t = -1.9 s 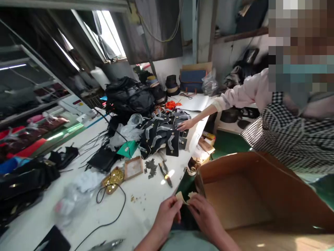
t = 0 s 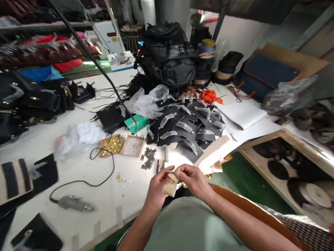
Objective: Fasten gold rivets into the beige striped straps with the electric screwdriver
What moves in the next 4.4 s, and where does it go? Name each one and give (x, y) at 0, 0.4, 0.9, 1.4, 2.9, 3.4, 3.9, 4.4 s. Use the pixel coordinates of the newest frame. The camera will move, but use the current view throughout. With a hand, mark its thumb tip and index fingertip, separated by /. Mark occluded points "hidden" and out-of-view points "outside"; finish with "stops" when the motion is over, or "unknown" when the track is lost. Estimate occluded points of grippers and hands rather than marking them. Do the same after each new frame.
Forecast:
strip of beige tape: (171, 185) (190, 167) (198, 158) hidden hidden hidden (189, 198) (184, 171)
beige panel with black stripes: hidden hidden (208, 111) (197, 154) (184, 168) (191, 186) (198, 210) (192, 188)
left hand: (175, 175)/(174, 168) (193, 158)/(191, 162) (198, 146)/(196, 151) unknown
right hand: (177, 172)/(176, 179) (201, 150)/(199, 153) (212, 105)/(210, 108) (198, 144)/(196, 149) unknown

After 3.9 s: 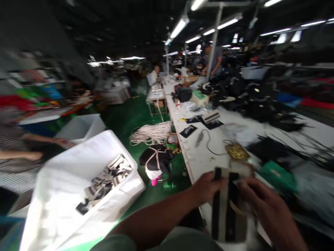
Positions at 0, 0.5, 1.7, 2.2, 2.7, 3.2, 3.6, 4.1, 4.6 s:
strip of beige tape: (237, 199) (263, 203) (241, 201) outside hidden hidden hidden hidden hidden
beige panel with black stripes: (231, 205) (245, 208) (223, 193) outside hidden hidden outside hidden hidden
left hand: (233, 185)/(234, 184) (253, 181)/(251, 183) (238, 193)/(235, 193) (271, 248)/(263, 245) unknown
right hand: (237, 184)/(235, 184) (264, 189)/(260, 193) (238, 187)/(242, 197) outside unknown

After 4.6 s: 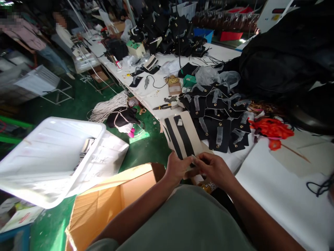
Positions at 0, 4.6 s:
strip of beige tape: (194, 166) (180, 153)
left hand: (196, 156)/(192, 150) (146, 152)/(146, 152)
right hand: (193, 159)/(196, 167) (180, 151)/(181, 157)

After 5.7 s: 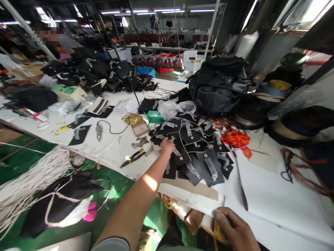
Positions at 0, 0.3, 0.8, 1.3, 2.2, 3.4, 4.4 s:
strip of beige tape: (208, 196) (211, 184) (218, 226) (210, 244) outside outside outside
beige panel with black stripes: (177, 151) (189, 170) outside outside outside outside (170, 249)
left hand: (173, 137)/(170, 136) (179, 157)/(179, 154) (195, 222)/(198, 209) (202, 234)/(198, 219) (162, 230)/(157, 217) outside outside

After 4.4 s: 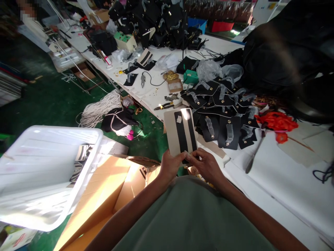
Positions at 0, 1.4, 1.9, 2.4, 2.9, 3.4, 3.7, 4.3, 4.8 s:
strip of beige tape: (188, 160) (213, 163) (214, 161) (214, 146) (205, 141) (208, 143) (209, 145) (208, 144) (197, 143)
beige panel with black stripes: hidden (195, 115) (193, 107) (195, 109) (212, 132) (240, 146) (250, 150) (248, 139) (241, 130)
right hand: (187, 155)/(191, 163) (208, 153)/(209, 163) (213, 158)/(209, 163) (214, 142)/(210, 143) (207, 131)/(204, 138) (209, 133)/(207, 139) (211, 134)/(210, 141) (212, 134)/(213, 136) (202, 142)/(201, 147)

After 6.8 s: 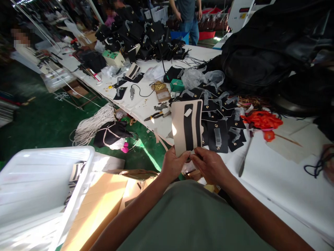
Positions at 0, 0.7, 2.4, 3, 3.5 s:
strip of beige tape: (192, 155) (190, 157) (208, 169) (217, 165) (192, 146)
left hand: (191, 152)/(189, 149) (186, 146)/(187, 144) (173, 152)/(171, 154) (192, 128)/(192, 129) unknown
right hand: (191, 155)/(196, 162) (191, 157)/(196, 164) (200, 155)/(200, 161) (218, 158)/(214, 163) (192, 141)/(193, 147)

